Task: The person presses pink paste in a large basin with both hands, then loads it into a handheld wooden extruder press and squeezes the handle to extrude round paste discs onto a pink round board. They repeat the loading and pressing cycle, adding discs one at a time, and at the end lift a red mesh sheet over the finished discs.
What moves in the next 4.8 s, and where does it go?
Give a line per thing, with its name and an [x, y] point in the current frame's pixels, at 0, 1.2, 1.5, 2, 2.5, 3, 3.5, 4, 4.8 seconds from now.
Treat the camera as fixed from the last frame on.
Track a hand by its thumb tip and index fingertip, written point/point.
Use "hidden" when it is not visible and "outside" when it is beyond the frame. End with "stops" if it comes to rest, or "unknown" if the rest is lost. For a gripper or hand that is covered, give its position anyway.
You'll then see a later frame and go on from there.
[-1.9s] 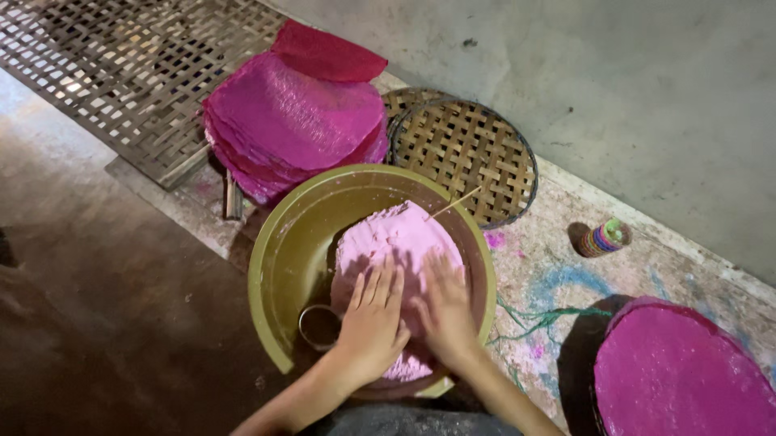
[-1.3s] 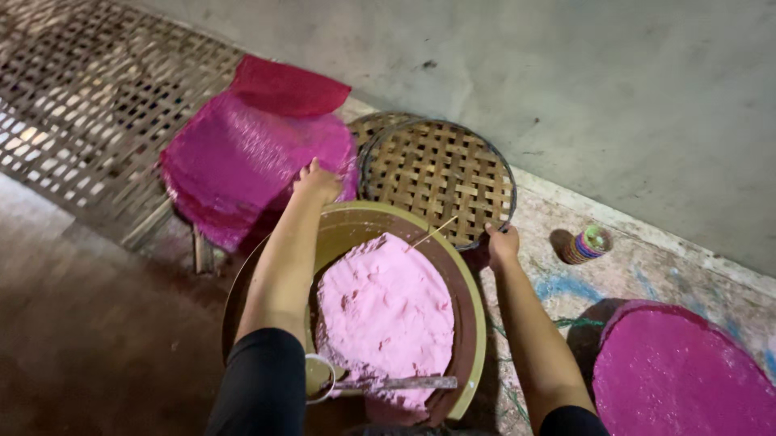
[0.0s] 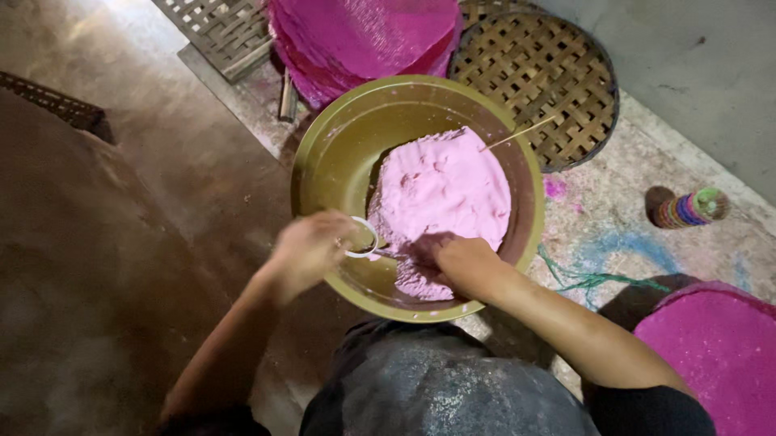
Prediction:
white plastic ring: [358, 237] [512, 202] [512, 213] [511, 228] [509, 228] [501, 235] [502, 229] [716, 340] [698, 364]
flat wooden spatula: [398, 254] [562, 259] hidden hidden hidden hidden [559, 268] [544, 246] [544, 246]
wooden extruder press with brass barrel: hidden hidden hidden [414, 29] [414, 29] outside outside outside outside
stack of magenta mesh sheets: [364, 39] [364, 39] [356, 13] outside outside [542, 66] stops
left hand: [340, 249]/[350, 237] [490, 1]/outside outside outside [427, 9]/[424, 14] [424, 30]/[428, 26] outside [620, 78]/[657, 61] outside
right hand: [420, 270]/[418, 245] [500, 198]/[491, 207] [527, 161]/[521, 171] [493, 210]/[491, 216] [487, 215]/[486, 218] [475, 220]/[475, 223] [477, 226]/[477, 222] [660, 341]/[654, 337] outside

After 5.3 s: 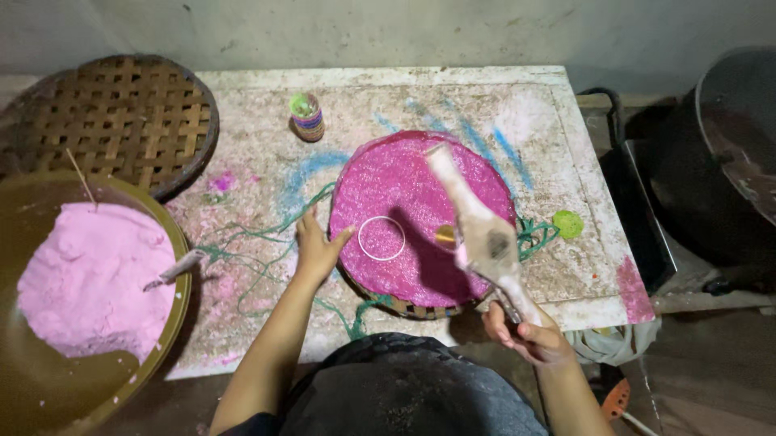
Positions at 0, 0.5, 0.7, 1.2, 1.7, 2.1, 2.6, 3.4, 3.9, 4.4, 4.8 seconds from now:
flat wooden spatula: [175, 270] [175, 270] [175, 270] [175, 270] [175, 270] [175, 270] [175, 270] [175, 270] [165, 259] outside [33, 270]
wooden extruder press with brass barrel: [487, 242] [574, 236] [579, 233] [536, 231] [382, 252] [351, 284] [362, 369] [245, 318] outside outside outside
round woven tray covered with pink mesh: [422, 223] [425, 223] [427, 222] [410, 218] [403, 189] stops
left hand: [356, 230]/[324, 198] [373, 255]/[373, 256] [392, 267]/[402, 265] [377, 266]/[380, 257] [360, 284]/[354, 250] [379, 303]/[387, 288] [348, 351]/[364, 334] [252, 362]/[261, 354] [25, 429]/[18, 417] [44, 408]/[42, 396] [63, 343]/[53, 326]
right hand: [523, 329]/[487, 284] [567, 327]/[548, 274] [570, 323]/[549, 273] [540, 312]/[517, 271] [452, 325]/[416, 288] [419, 317]/[405, 301] [407, 365]/[427, 324] [299, 193]/[300, 186] [193, 253]/[190, 248] [82, 235]/[37, 221] [112, 270]/[88, 260]

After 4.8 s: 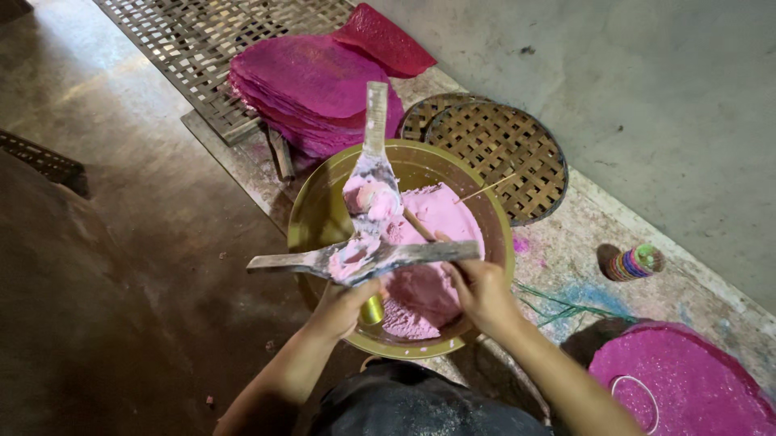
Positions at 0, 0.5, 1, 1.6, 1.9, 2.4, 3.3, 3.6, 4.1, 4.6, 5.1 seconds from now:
flat wooden spatula: [427, 236] [489, 243] [491, 239] [457, 225] [417, 246] [404, 254] [431, 253] [448, 296] [403, 294] [449, 341] hidden
wooden extruder press with brass barrel: [364, 236] [363, 240] [390, 268] [394, 242] [394, 222] [365, 180] [325, 197] [306, 240] [321, 253] [323, 248] [386, 261]
left hand: [379, 282]/[382, 266] [374, 280]/[381, 247] [373, 303]/[400, 248] [387, 259]/[402, 219] [385, 226]/[385, 203] [371, 194]/[331, 150] [335, 207]/[305, 176] [325, 238]/[309, 219] [340, 249]/[324, 224] [343, 246]/[325, 222] [400, 285]/[395, 238]
right hand: [448, 270]/[441, 250] [507, 264]/[485, 243] [535, 244]/[525, 230] [498, 237]/[489, 220] [465, 275]/[445, 242] [427, 280]/[422, 259] [463, 287]/[441, 254] [482, 301]/[477, 298] [440, 319]/[434, 295] [490, 349]/[467, 336] [449, 300]/[433, 271]

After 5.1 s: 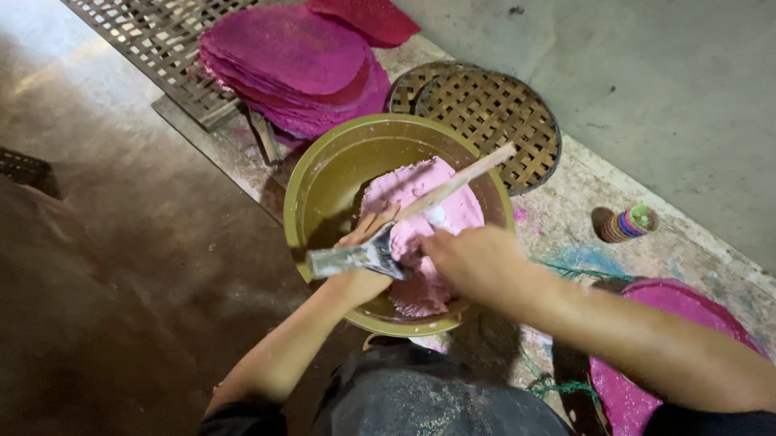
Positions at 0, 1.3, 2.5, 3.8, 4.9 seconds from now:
flat wooden spatula: hidden [435, 220] hidden [389, 279] [389, 279]
wooden extruder press with brass barrel: [390, 240] [367, 182] [381, 230] [619, 372] outside
left hand: [406, 262]/[398, 216] [376, 206]/[362, 174] [375, 245]/[385, 200] [581, 385]/[551, 366] [592, 342]/[593, 323]
right hand: [458, 274]/[439, 246] [448, 253]/[437, 226] [429, 264]/[421, 245] [749, 410]/outside outside

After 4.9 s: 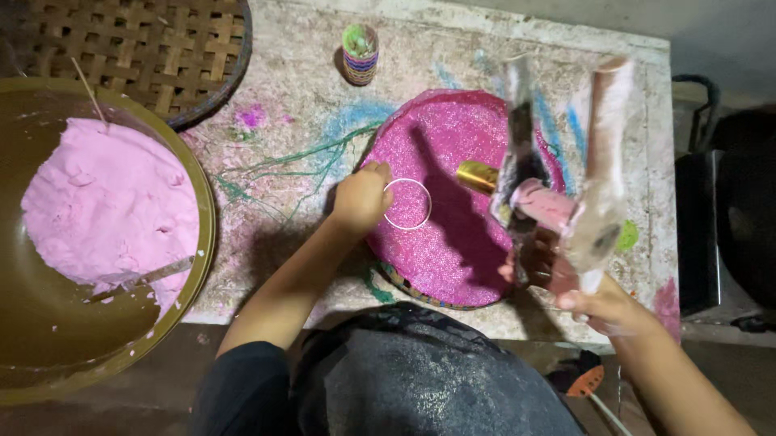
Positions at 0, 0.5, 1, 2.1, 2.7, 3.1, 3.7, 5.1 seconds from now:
wooden extruder press with brass barrel: [546, 206] [472, 239] [458, 200] [424, 198] [432, 182] [500, 180] [575, 205] [612, 212]
left hand: [393, 194]/[387, 175] [359, 163]/[419, 118] [349, 132]/[360, 114] [328, 118]/[346, 121] [334, 99]/[358, 108] [388, 197]/[387, 175] [409, 229]/[389, 181] [417, 231]/[395, 161]
right hand: [562, 307]/[527, 231] [545, 261]/[490, 289] [524, 207]/[506, 234] [469, 212]/[471, 255] [474, 202]/[472, 216] [546, 242]/[498, 210] [601, 269]/[548, 225] [629, 272]/[575, 233]

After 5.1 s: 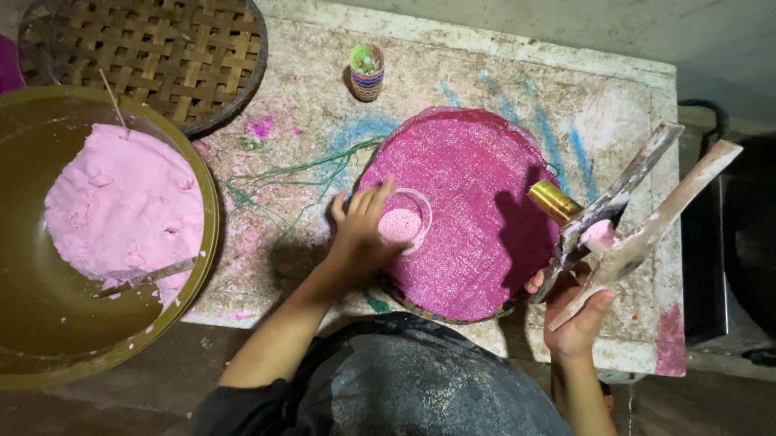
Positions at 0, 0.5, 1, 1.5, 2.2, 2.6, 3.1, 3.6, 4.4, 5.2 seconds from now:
white plastic ring: [405, 218] [409, 180] [409, 180] [409, 180] [409, 180] [409, 180] [413, 182] [457, 140] stops
flat wooden spatula: [147, 277] [147, 277] [147, 277] [147, 277] [147, 277] [147, 277] [147, 277] [147, 277] [147, 277] [115, 237]
wooden extruder press with brass barrel: [601, 236] [505, 200] [423, 157] [431, 148] [426, 144] [421, 145] [543, 160] [555, 192] [155, 358] outside
left hand: [409, 248]/[389, 178] [398, 139]/[423, 107] [315, 80]/[341, 98] [328, 63]/[353, 88] [328, 61]/[353, 82] [321, 63]/[360, 70] [423, 209]/[403, 146] [505, 232]/[530, 155] [142, 374]/[170, 346] outside
right hand: [616, 298]/[566, 256] [544, 238]/[505, 255] [456, 166]/[467, 201] [459, 159]/[473, 169] [459, 154]/[468, 171] [453, 162]/[458, 169] [566, 207]/[530, 203] [556, 261]/[555, 252] [304, 402]/[333, 346] [122, 269]/[116, 247]

